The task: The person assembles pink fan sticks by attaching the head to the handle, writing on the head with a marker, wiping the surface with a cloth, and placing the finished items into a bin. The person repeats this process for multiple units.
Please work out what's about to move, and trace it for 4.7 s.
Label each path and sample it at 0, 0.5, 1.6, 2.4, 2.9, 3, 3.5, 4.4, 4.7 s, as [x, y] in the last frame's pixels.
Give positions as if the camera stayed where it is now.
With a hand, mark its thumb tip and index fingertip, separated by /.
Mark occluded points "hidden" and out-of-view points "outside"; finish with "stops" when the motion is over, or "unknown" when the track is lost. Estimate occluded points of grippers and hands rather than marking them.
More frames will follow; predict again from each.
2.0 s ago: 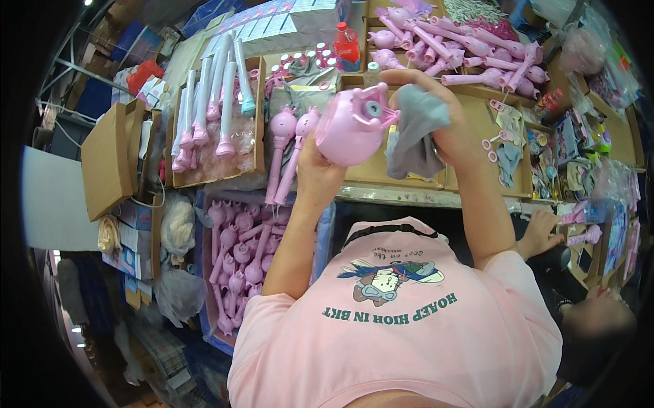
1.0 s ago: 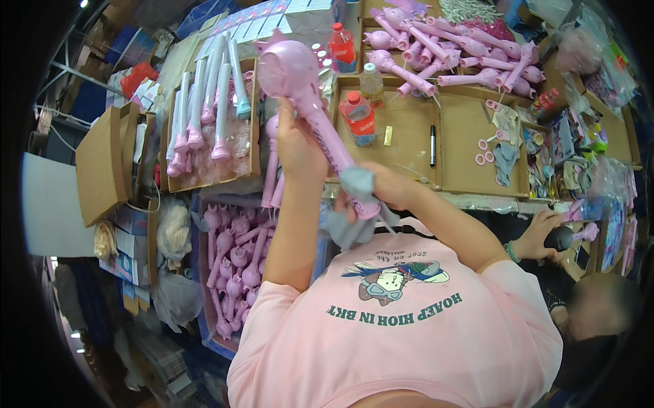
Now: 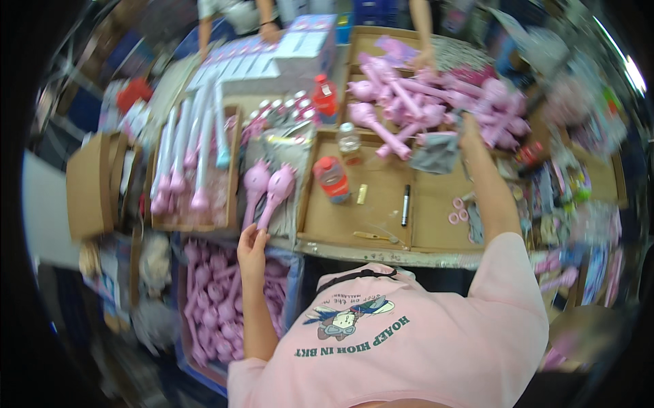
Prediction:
grey wiping cloth: [436, 153] [456, 154] [418, 259] [407, 274] [353, 248] [330, 231] [350, 203] [380, 223] [374, 225]
pink crown-topped wand: hidden hidden hidden hidden [199, 278] [221, 255] [315, 222] [323, 233] [403, 219]
left hand: [263, 232]/[258, 224] [261, 264]/[258, 262] [243, 285]/[241, 287] [238, 291]/[235, 293] [205, 275]/[205, 273] [227, 252]/[226, 246] [324, 243]/[308, 214] [344, 236]/[340, 213] [417, 233]/[410, 207]
right hand: [461, 108]/[458, 113] [473, 119]/[463, 119] [398, 239]/[396, 242] [388, 261]/[386, 261] [335, 240]/[328, 229] [316, 229]/[310, 207] [331, 178]/[326, 171] [387, 197]/[374, 199] [356, 251]/[351, 254]

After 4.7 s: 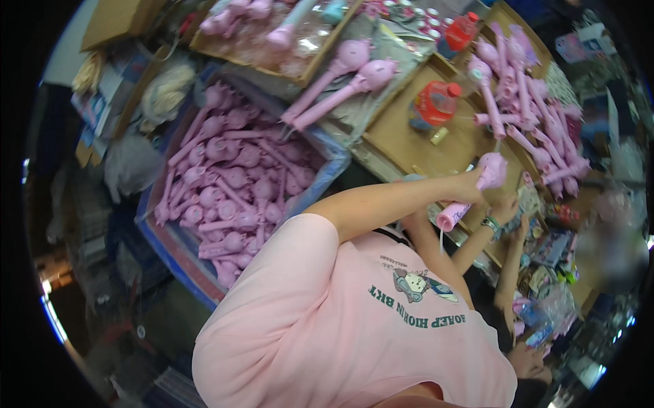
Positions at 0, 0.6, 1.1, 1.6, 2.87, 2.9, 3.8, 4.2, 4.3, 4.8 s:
grey wiping cloth: [432, 170] [416, 166] [382, 124] stops
pink crown-topped wand: [476, 187] [469, 194] [445, 199] hidden hidden hidden hidden hidden hidden hidden
pair of pink wands: hidden hidden hidden hidden [232, 220] [231, 218] [479, 207] [488, 192] [488, 191] [488, 205]
pair of pink wands: hidden hidden hidden hidden [239, 185] [237, 181] [509, 201] [507, 203] [504, 203] [500, 187]
left hand: [475, 206]/[478, 179] [458, 237]/[463, 226] [241, 194]/[229, 196] [220, 233]/[212, 248] [235, 218]/[227, 202] [233, 217]/[226, 199] [458, 245]/[475, 251] [467, 227]/[469, 231] [469, 223]/[472, 229] [434, 193]/[450, 193]
right hand: [408, 185]/[400, 184] [431, 132]/[421, 131] [349, 132]/[349, 111] [257, 198]/[260, 190] [235, 220]/[234, 210] [235, 218]/[233, 206] [502, 207]/[504, 197] [507, 207]/[506, 205] [507, 203]/[506, 201] [491, 198]/[491, 190]

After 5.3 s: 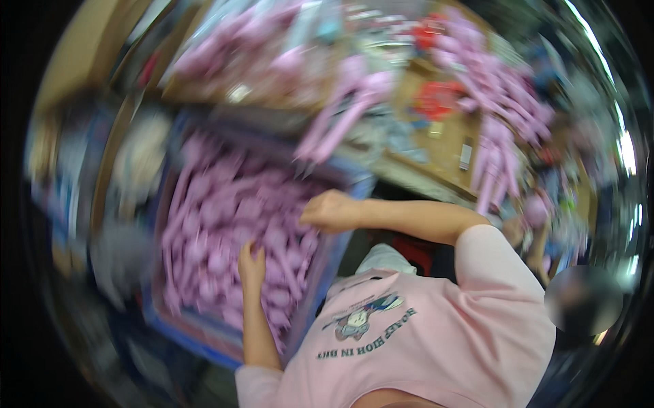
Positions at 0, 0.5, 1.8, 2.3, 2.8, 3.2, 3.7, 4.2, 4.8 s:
pair of pink wands: hidden hidden [214, 310] [212, 305] [220, 297] [247, 315] [234, 281] [237, 286] [243, 267]
pair of pink wands: hidden hidden [220, 270] [205, 268] [212, 246] [260, 269] [283, 257] [292, 248] [325, 232]
left hand: [262, 251]/[255, 242] [204, 283]/[201, 281] [229, 316]/[222, 320] [214, 299]/[220, 300] [214, 288]/[225, 289] [242, 307]/[250, 304] [228, 271]/[242, 274] [236, 272]/[244, 269] [276, 297]/[260, 276]
right hand: [319, 227]/[309, 222] [251, 240]/[248, 234] [229, 286]/[224, 275] [201, 275]/[208, 272] [214, 256]/[217, 253] [261, 276]/[264, 273] [283, 265]/[285, 263] [294, 258]/[295, 256] [321, 255]/[315, 238]

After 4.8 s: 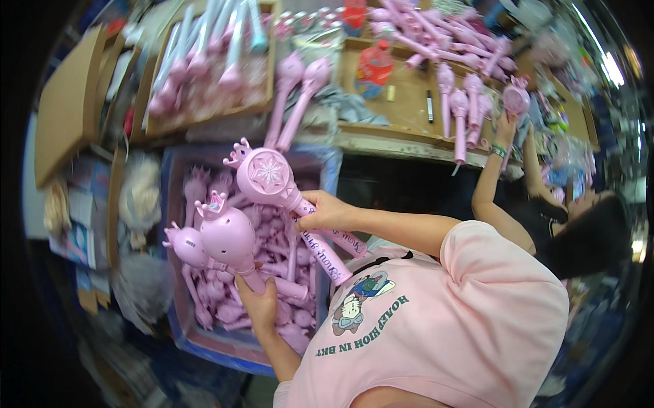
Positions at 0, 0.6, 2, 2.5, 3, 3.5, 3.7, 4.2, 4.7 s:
pair of pink wands: [237, 257] [466, 110] [459, 100] stops
pair of pink wands: [296, 204] [481, 118] [474, 96] stops
pair of pink wands: hidden hidden hidden hidden [262, 311] [260, 311] [251, 307] [262, 317] [227, 293]
pair of pink wands: hidden hidden hidden hidden [283, 268] [280, 267] [271, 278] [255, 249] [395, 146]
left hand: [273, 281]/[254, 263] [464, 135]/[469, 121] [313, 212]/[307, 206] [284, 312]/[284, 322] [248, 315]/[250, 322] [259, 311]/[251, 308] [260, 309]/[248, 306] [274, 313]/[262, 311] [248, 301]/[232, 288]
right hand: [299, 227]/[292, 214] [474, 115]/[478, 108] [415, 106]/[419, 104] [330, 191]/[321, 178] [301, 259]/[286, 259] [264, 275]/[265, 265] [257, 276]/[262, 272] [240, 237]/[244, 234] [372, 152]/[380, 126]

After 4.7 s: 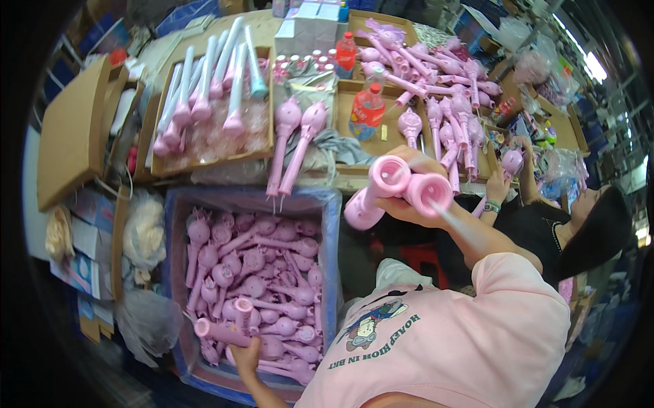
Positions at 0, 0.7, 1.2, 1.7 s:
pair of pink wands: [235, 331] [411, 142] [423, 144] [385, 145]
pair of pink wands: [393, 192] [386, 125] [395, 125] hidden
left hand: [257, 339]/[239, 327] [429, 158]/[447, 143] [424, 152]/[437, 154] [398, 151]/[408, 144]
right hand: [373, 199]/[380, 175] [387, 162]/[380, 155] [436, 140]/[428, 138] [415, 114]/[404, 113]

